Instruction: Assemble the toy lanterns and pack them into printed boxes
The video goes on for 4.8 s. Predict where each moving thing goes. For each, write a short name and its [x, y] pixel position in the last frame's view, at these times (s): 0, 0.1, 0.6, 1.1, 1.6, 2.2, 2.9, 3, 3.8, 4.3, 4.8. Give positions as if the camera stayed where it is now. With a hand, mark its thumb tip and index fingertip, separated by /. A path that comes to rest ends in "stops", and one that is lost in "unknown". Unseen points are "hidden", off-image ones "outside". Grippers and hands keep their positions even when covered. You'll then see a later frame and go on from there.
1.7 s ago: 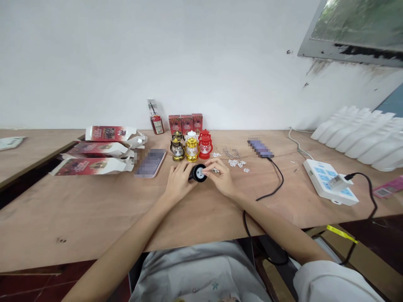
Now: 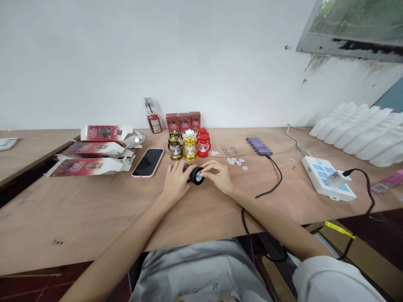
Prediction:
black toy lantern: [195, 174] [195, 175] [189, 166] [200, 171] [198, 171] [197, 168] [195, 166] [194, 164] [192, 162] [193, 164] [196, 167]
red printed lantern box: [86, 168] [86, 168] [86, 168] [86, 168] [79, 168] [78, 191] stops
left hand: [189, 177]/[196, 166] [189, 177]/[196, 166] [191, 169]/[201, 159] [164, 156]/[165, 148] [124, 161]/[115, 153] [202, 179]/[196, 163] [200, 175]/[194, 163] [199, 173]/[193, 161] [192, 166]/[192, 161] [195, 168]/[193, 159] [197, 172]/[197, 163]
right hand: [200, 175]/[202, 173] [200, 175]/[203, 173] [202, 170]/[198, 173] [194, 184]/[197, 168] [193, 184]/[198, 170] [233, 152]/[231, 150] [220, 159]/[219, 153] [221, 158]/[220, 152] [215, 152]/[218, 151] [216, 152]/[218, 152] [213, 154]/[216, 155]

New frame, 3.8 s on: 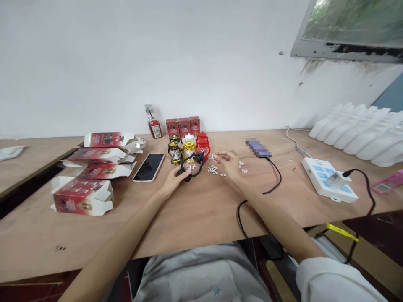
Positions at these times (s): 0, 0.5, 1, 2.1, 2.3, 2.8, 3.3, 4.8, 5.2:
black toy lantern: [192, 166] [193, 168] [196, 171] [198, 175] [199, 175] [197, 172] [191, 167] [197, 163] [197, 163]
red printed lantern box: [82, 196] [82, 196] [82, 196] [82, 196] [82, 196] [82, 196] [82, 196] [161, 167] [161, 176]
thin metal wire handle: [218, 157] [218, 157] [214, 159] [213, 165] [213, 165] [213, 159] hidden hidden hidden
left hand: [192, 169]/[192, 165] [195, 172]/[193, 163] [197, 176]/[197, 167] [200, 181]/[198, 171] [200, 183]/[199, 171] [199, 180]/[195, 169] [196, 176]/[190, 168] [172, 169]/[165, 163] [189, 184]/[189, 177]
right hand: [215, 156]/[217, 154] [215, 156]/[217, 155] [212, 157]/[215, 158] [215, 161]/[209, 160] [214, 161]/[208, 160] [215, 156]/[214, 158] [199, 177]/[195, 174] [197, 184]/[196, 171] [194, 177]/[190, 178]

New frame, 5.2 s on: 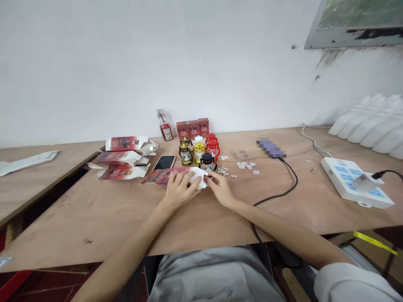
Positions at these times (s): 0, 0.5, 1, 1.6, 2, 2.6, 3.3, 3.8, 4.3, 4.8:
black toy lantern: [208, 164] [208, 164] [208, 164] [208, 164] [208, 164] [208, 164] [208, 164] [208, 164] [211, 164] [187, 159]
red printed lantern box: [173, 177] [180, 182] [179, 181] [178, 182] [178, 182] [178, 182] [189, 182] [189, 175] [192, 175] [192, 177]
left hand: [200, 185]/[200, 178] [197, 195]/[202, 175] [198, 191]/[197, 173] [196, 186]/[196, 173] [197, 190]/[199, 179] [199, 192]/[202, 182] [185, 190]/[177, 170] [189, 178]/[176, 158] [197, 184]/[180, 157] unknown
right hand: [205, 178]/[201, 179] [204, 179]/[202, 175] [201, 184]/[203, 175] [210, 175]/[204, 173] [202, 184]/[203, 180] [199, 187]/[202, 180] [199, 202]/[194, 194] [207, 179]/[202, 168] [208, 167]/[211, 150] [197, 145]/[196, 126]

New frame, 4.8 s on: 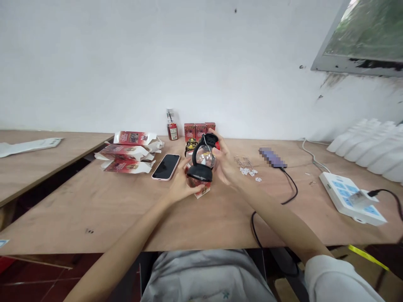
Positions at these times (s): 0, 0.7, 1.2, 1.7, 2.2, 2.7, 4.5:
black toy lantern: [203, 158] [202, 164] [203, 172] hidden hidden hidden hidden
red printed lantern box: [199, 176] [200, 178] [202, 181] [202, 184] [202, 184] [202, 182] hidden
right hand: [213, 146]/[211, 128] [198, 168]/[199, 158] [212, 156]/[205, 157] [204, 170]/[205, 152] [201, 171]/[192, 167] [205, 186]/[195, 170] unknown

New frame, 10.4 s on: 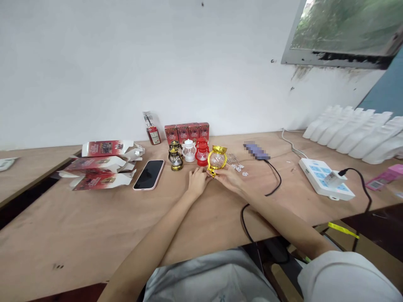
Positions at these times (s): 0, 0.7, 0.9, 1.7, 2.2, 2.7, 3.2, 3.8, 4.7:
gold toy lantern: [217, 160] [214, 174] [215, 175] [217, 175] [216, 173] [218, 167] [216, 170] [214, 175] [221, 164]
left hand: [212, 175]/[210, 176] [210, 178]/[212, 174] [202, 171]/[205, 170] [212, 172]/[214, 173] [208, 167]/[208, 167] [209, 176]/[210, 176] [203, 167]/[204, 167] [210, 172]/[212, 172] [213, 174]/[213, 175]
right hand: [214, 172]/[214, 162] [207, 187]/[212, 169] [208, 184]/[213, 168] [208, 184]/[213, 168] [209, 182]/[214, 167] [213, 175]/[219, 163] [212, 178]/[215, 165] [211, 183]/[211, 168] [217, 171]/[222, 160]

